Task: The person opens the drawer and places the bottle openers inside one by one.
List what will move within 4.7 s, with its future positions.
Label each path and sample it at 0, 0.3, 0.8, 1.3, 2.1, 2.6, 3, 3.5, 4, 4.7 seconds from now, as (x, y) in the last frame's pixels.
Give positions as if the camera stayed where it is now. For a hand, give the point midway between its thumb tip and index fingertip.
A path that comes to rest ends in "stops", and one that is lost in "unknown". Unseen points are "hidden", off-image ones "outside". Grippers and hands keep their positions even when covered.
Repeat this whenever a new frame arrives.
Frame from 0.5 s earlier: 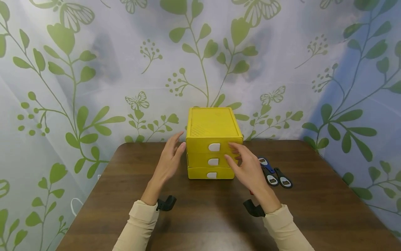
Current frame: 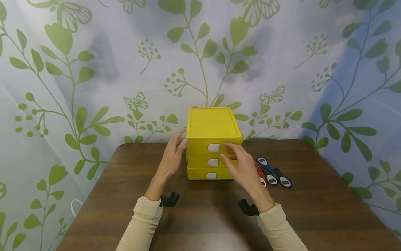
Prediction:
right hand: (225, 151) (222, 152) (220, 150) (219, 150) (219, 148) (219, 148) (219, 149) (220, 151) (221, 156) (221, 161)

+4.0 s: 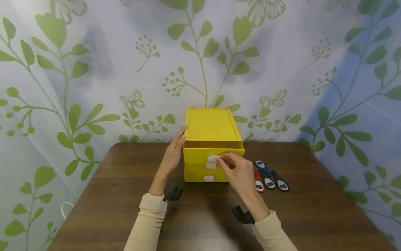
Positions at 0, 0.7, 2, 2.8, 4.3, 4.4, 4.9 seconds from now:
yellow plastic drawer with white handle: (213, 153) (214, 155) (215, 163) (215, 166) (217, 171) stops
right hand: (221, 160) (221, 165) (225, 178) (227, 187) (241, 189) (244, 185) (254, 169)

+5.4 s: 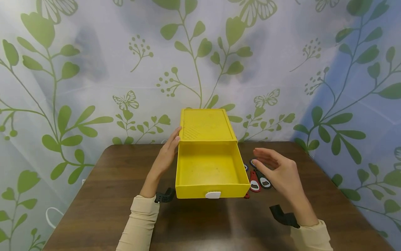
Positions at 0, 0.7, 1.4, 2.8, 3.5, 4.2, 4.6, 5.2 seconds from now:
black bottle opener: (275, 181) (275, 181) (275, 181) (274, 177) (273, 174) (274, 162) (273, 157) (270, 154)
right hand: (257, 157) (270, 154) (275, 163) (276, 177) (275, 175) (276, 162) (275, 157) (270, 153)

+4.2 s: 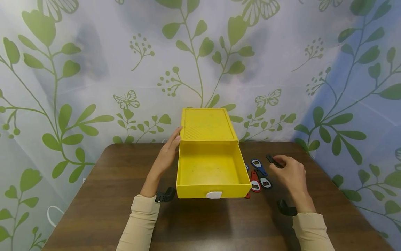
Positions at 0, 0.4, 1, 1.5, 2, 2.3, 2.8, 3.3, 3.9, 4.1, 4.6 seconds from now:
black bottle opener: (275, 162) (275, 157) (272, 155) (267, 154) (257, 153) (251, 152) (240, 154) (234, 156) (227, 162) (221, 169) (221, 169)
right hand: (277, 162) (276, 157) (272, 153) (267, 152) (256, 151) (251, 151) (239, 153) (233, 154) (233, 153) (233, 152) (236, 150)

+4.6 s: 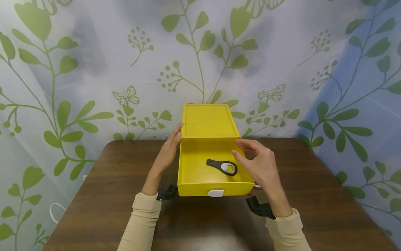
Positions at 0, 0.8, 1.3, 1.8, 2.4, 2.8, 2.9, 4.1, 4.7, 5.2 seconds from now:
black bottle opener: (266, 178) (266, 178) (266, 178) (266, 178) (266, 178) (266, 178) (266, 178) (263, 174) (263, 168) (266, 159)
right hand: (238, 148) (253, 143) (259, 144) (262, 149) (262, 156) (263, 161) (263, 163) (263, 168) (263, 163) (264, 156)

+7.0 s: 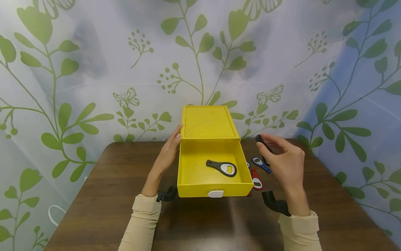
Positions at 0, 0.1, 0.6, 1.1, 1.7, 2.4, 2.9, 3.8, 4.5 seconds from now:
black bottle opener: (264, 144) (263, 144) (255, 151) (241, 154) (234, 155) (228, 154) (221, 161) stops
right hand: (264, 139) (262, 139) (255, 142) (242, 146) (236, 149) (235, 145) (234, 147) (235, 150) (232, 166)

